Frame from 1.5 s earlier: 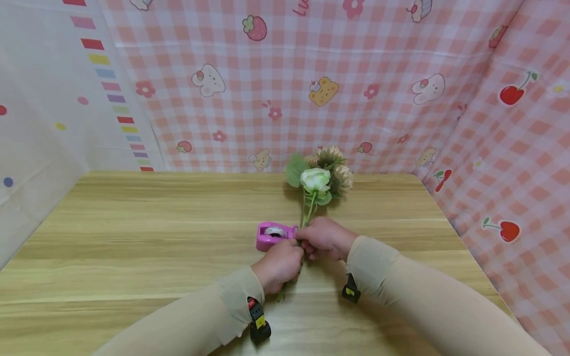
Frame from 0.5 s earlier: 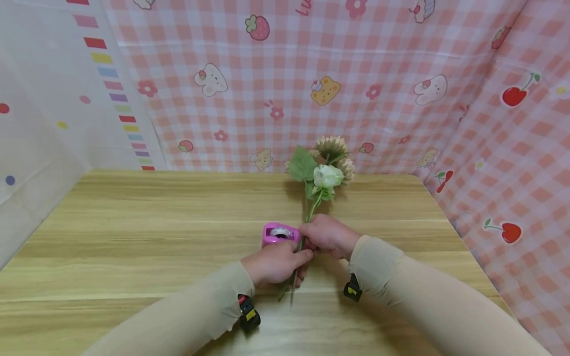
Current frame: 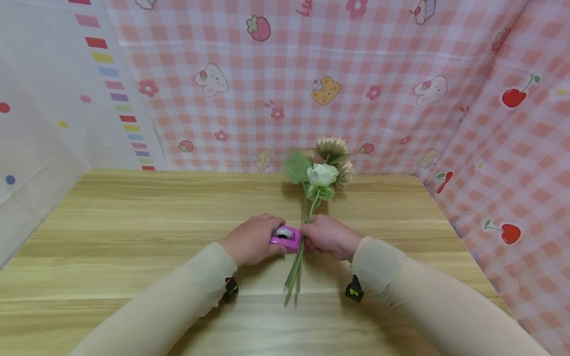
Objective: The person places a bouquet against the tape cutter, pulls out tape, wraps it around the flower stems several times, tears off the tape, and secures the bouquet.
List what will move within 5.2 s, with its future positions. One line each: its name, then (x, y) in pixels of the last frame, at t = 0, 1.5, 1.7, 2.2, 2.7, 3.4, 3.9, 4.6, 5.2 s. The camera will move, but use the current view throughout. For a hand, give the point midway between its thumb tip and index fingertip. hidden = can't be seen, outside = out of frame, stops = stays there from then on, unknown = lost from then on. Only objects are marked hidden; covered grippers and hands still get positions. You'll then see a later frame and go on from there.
artificial flower bouquet: (314, 197) (318, 194) (318, 192) (321, 192) (323, 190) (325, 188) (326, 189) (330, 190) (339, 187)

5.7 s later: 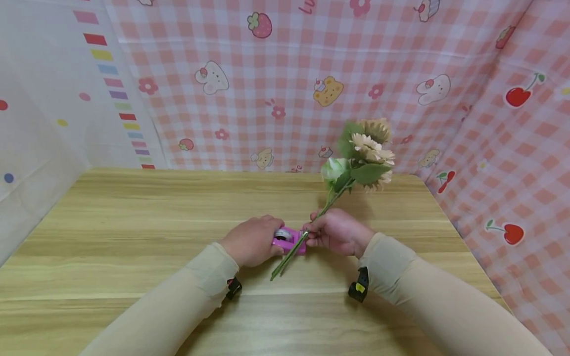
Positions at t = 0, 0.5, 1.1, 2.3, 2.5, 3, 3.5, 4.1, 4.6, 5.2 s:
artificial flower bouquet: (342, 188) (345, 189) (345, 192) (349, 194) (350, 194) (351, 194) (353, 196) stops

